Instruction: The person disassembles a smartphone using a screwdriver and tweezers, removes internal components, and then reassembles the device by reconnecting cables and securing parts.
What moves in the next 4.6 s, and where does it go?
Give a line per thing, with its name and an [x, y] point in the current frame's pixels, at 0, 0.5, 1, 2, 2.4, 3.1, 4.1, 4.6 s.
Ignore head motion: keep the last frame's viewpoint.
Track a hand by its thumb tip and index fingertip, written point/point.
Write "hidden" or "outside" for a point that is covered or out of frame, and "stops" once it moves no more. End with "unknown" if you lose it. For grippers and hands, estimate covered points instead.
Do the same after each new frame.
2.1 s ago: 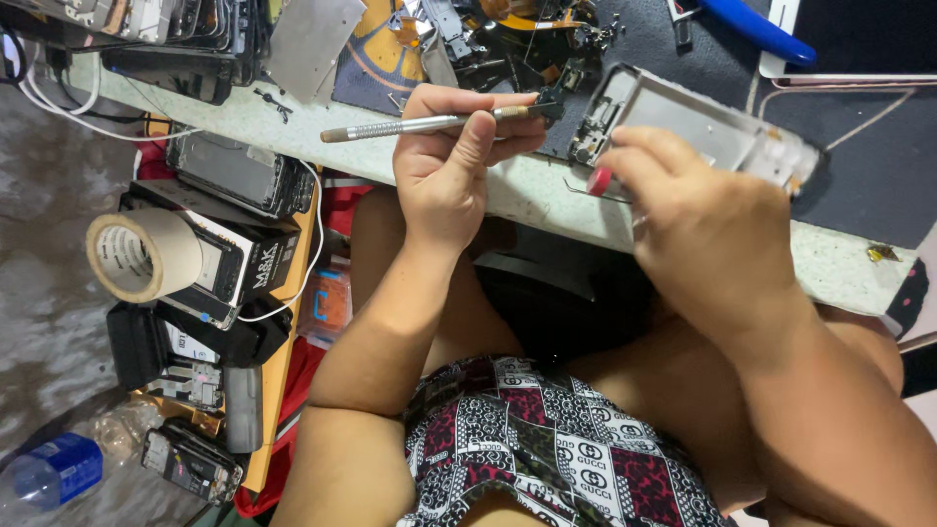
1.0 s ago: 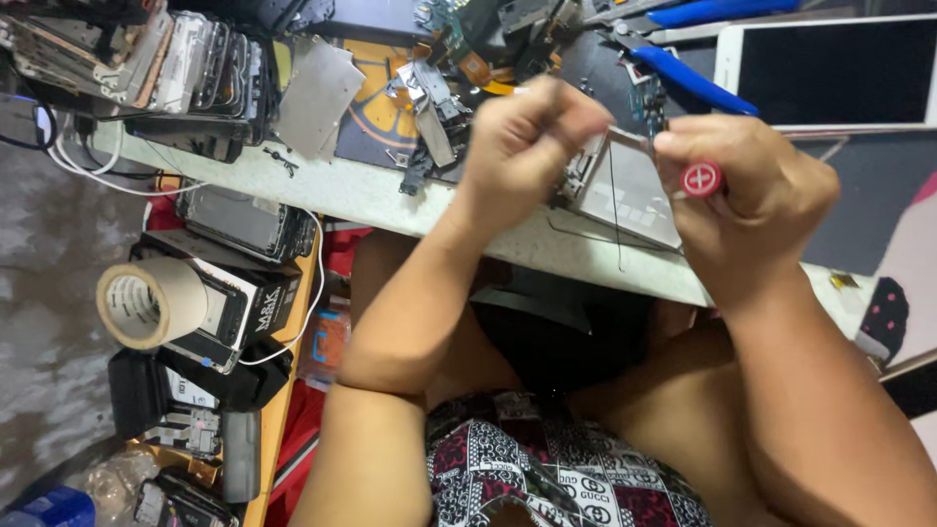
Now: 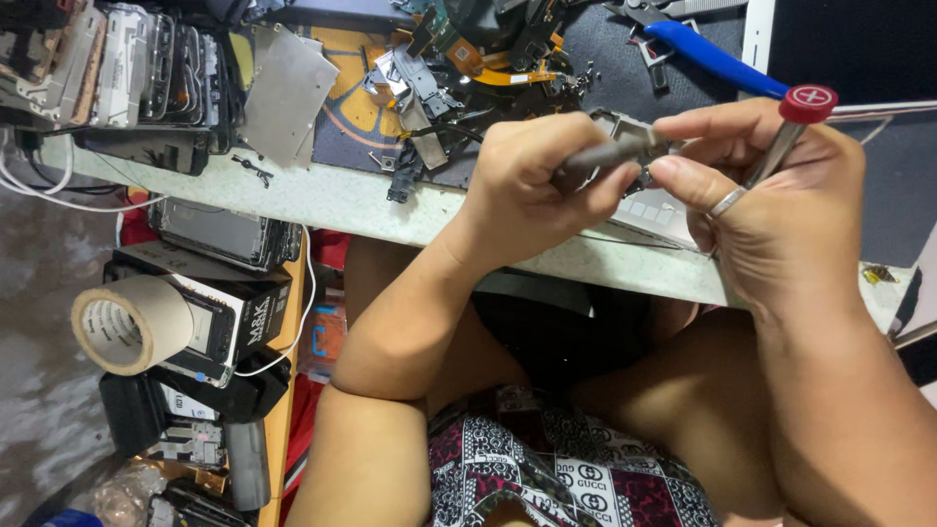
silver craft knife: [603, 154] [576, 137] [555, 146] [613, 250] [610, 242] [604, 230] [611, 257] [533, 173]
red-capped screwdriver: [773, 155] [770, 148] [798, 129] [799, 130] [790, 135] [777, 146] [754, 165] [785, 174]
small blue circuit board: [653, 155] [637, 154] [653, 130] [664, 127] [660, 130] [653, 153] [653, 162] [678, 147]
left hand: [628, 174]/[610, 164] [618, 160]/[600, 158] [556, 69]/[543, 50] [603, 160]/[631, 126] [624, 146]/[626, 126] [626, 146]/[616, 137] [621, 153]/[613, 144] [542, 92]/[526, 78]
right hand: [656, 164]/[671, 125] [652, 154]/[664, 127] [691, 123]/[700, 110] [708, 126]/[692, 104] [704, 123]/[683, 117] [683, 133]/[682, 141] [653, 161]/[660, 149] [672, 148]/[685, 127]

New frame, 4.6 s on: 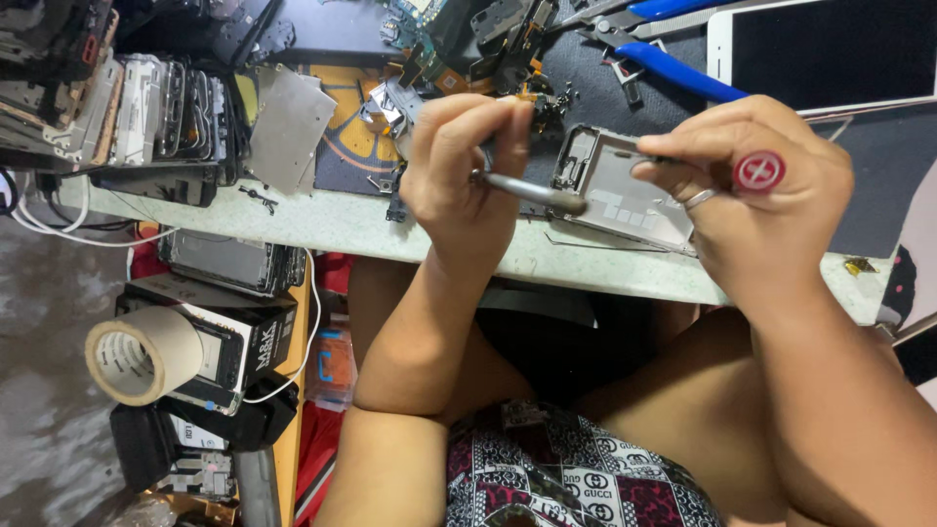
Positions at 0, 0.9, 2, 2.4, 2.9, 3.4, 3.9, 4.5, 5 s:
silver craft knife: [520, 189] [597, 254] [601, 260] [605, 260] [634, 258] [633, 254] [618, 265] [631, 261] [631, 286]
red-capped screwdriver: [753, 177] [738, 168] [707, 228] [718, 204] [703, 220] [694, 223] [803, 159] [750, 181] [782, 160]
small blue circuit board: [651, 158] [640, 165] [612, 168] [618, 168] [624, 158] [624, 158] [677, 128] [652, 152] [663, 176]
left hand: [523, 115]/[507, 103] [608, 171]/[606, 157] [595, 175]/[593, 162] [594, 183]/[594, 164] [614, 168]/[609, 148] [617, 169]/[603, 150] [603, 166]/[598, 162] [612, 169]/[636, 138] [605, 179]/[641, 152]
right hand: [648, 160]/[657, 140] [628, 177]/[637, 152] [634, 175]/[634, 174] [609, 194]/[639, 158] [619, 177]/[651, 163] [620, 171]/[644, 165] [683, 126]/[709, 114] [656, 156]/[665, 144] [698, 146]/[670, 162]

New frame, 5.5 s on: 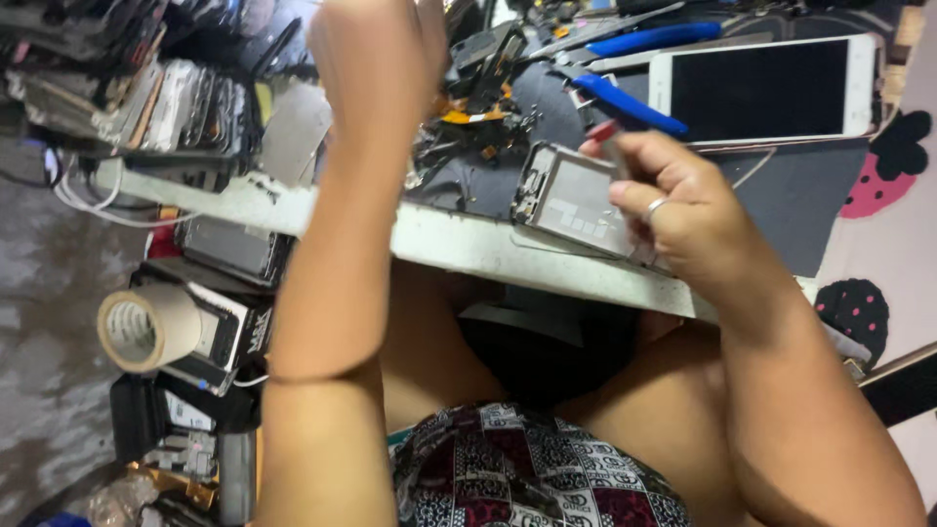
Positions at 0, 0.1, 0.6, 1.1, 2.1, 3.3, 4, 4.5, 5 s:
silver craft knife: [432, 37] [506, 141] [501, 283] [492, 286] [570, 78] [650, 109] [631, 111] [641, 117] [634, 123]
red-capped screwdriver: [618, 164] [603, 174] [558, 207] [552, 202] [591, 17] [616, 13] stops
white phone with black screen: [763, 92] [763, 92] [763, 92] [763, 92] [765, 79] [767, 81] [805, 54] [771, 99] [755, 71]
blue-handled cutters: [615, 70] [615, 70] [615, 70] [615, 70] [615, 70] [650, 35] [648, 33] [651, 38] [640, 66]
left hand: [444, 4]/[436, 16] [495, 90]/[492, 75] [497, 204]/[496, 185] [490, 201]/[483, 187] [538, 36]/[532, 16] [633, 57]/[637, 27] [616, 55]/[625, 32] [616, 62]/[636, 23] [610, 81]/[625, 35]
right hand: [610, 186]/[590, 157] [598, 197]/[577, 171] [600, 225]/[587, 199] [600, 210]/[611, 182] [691, 149]/[723, 62] [790, 134]/[764, 106] [864, 112]/[876, 65] [738, 162]/[764, 131] [669, 138]/[710, 80]

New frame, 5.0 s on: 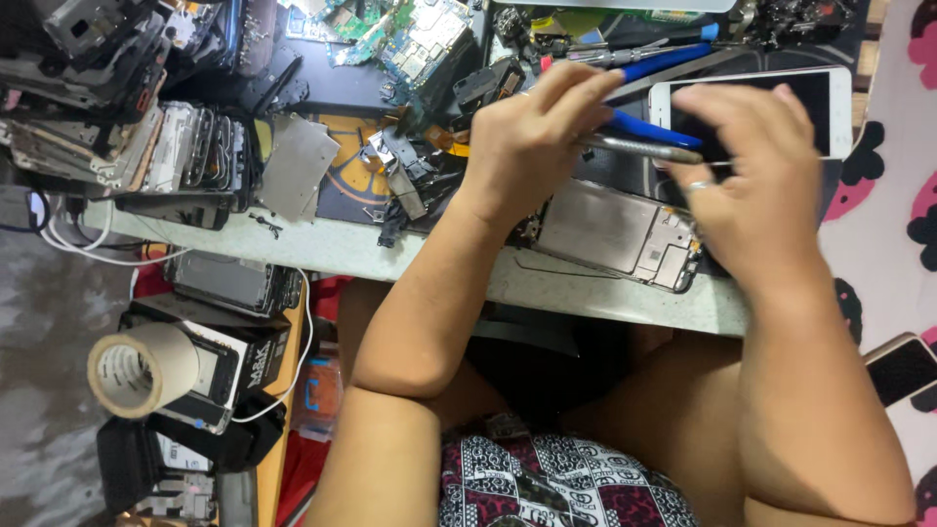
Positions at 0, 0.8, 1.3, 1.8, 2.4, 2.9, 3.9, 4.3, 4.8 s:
silver craft knife: [627, 145] [592, 188] [595, 198] [594, 210] [570, 167] [579, 299] [555, 276] [558, 284] [384, 192]
gold smartphone: hidden hidden hidden hidden [737, 85] [728, 171] [689, 196] [630, 223] [631, 209]
blue-handled cutters: [630, 95] [609, 72] stops
left hand: [603, 108]/[615, 68] [580, 97]/[584, 64] [602, 104]/[601, 69] [601, 110]/[603, 80] [622, 125]/[608, 92] [641, 224]/[606, 186] [626, 199]/[560, 191] [588, 180]/[550, 194] [391, 129]/[467, 122]
right hand: [659, 158]/[692, 106] [682, 15]/[676, 16] unknown

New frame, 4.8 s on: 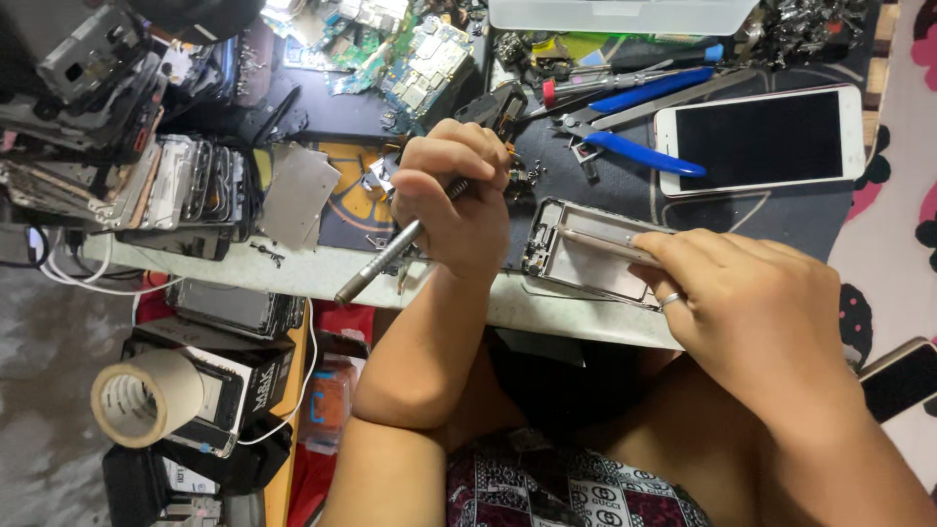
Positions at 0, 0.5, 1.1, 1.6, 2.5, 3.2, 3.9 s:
silver craft knife: [392, 249] [477, 245] [531, 224] [373, 153] [387, 144] [394, 144] [393, 150]
white phone with black screen: [758, 141] [758, 141] [758, 141] [760, 132] [768, 108] stops
gold smartphone: [644, 252] [644, 264] [675, 184] [528, 8] outside [580, 5] [581, 6]
left hand: [399, 188]/[476, 171] [558, 161]/[558, 176] [596, 184]/[583, 158] [426, 94]/[434, 85] [453, 90]/[466, 74] [462, 90]/[477, 81] [460, 94]/[474, 82]
right hand: [665, 282]/[647, 243] [673, 294]/[641, 238] [762, 202]/[764, 168] [691, 148]/[729, 94] [597, 148]/[633, 76] [777, 75]/[764, 56] [773, 81]/[764, 64]

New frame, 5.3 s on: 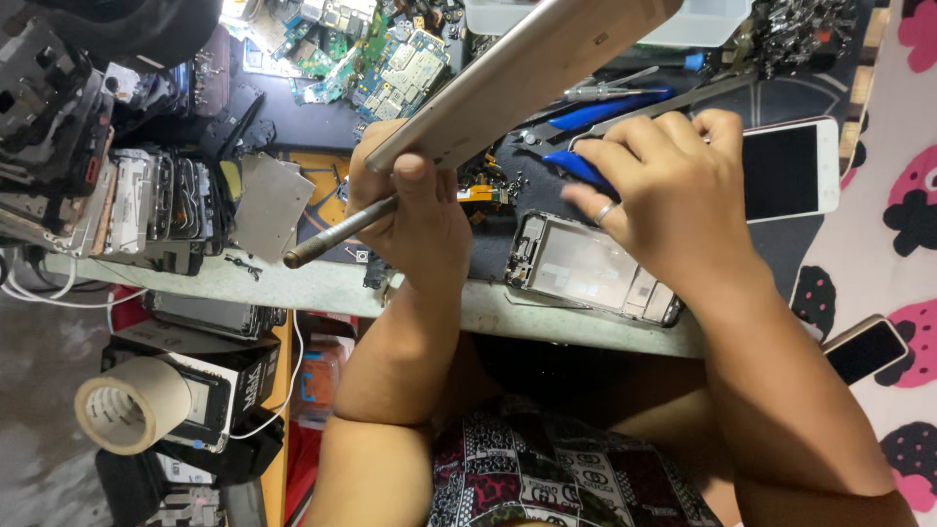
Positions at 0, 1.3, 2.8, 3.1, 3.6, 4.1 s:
silver craft knife: [348, 228] [321, 233] hidden hidden [372, 366] [395, 281]
gold smartphone: [527, 70] [472, 67] [640, 272] [668, 282] [603, 301] [608, 301]
blue-handled cutters: [586, 142] [630, 128] [535, 234] stops
left hand: [405, 164]/[429, 147] [369, 160]/[393, 151] [435, 515]/[439, 496] [433, 522]/[434, 509] [390, 328]/[373, 301] [373, 268]/[379, 253]
right hand: [571, 196]/[584, 153] [616, 167]/[628, 137] [681, 292]/[641, 267] [712, 300]/[669, 273] [651, 312]/[613, 295] [637, 304]/[608, 294]

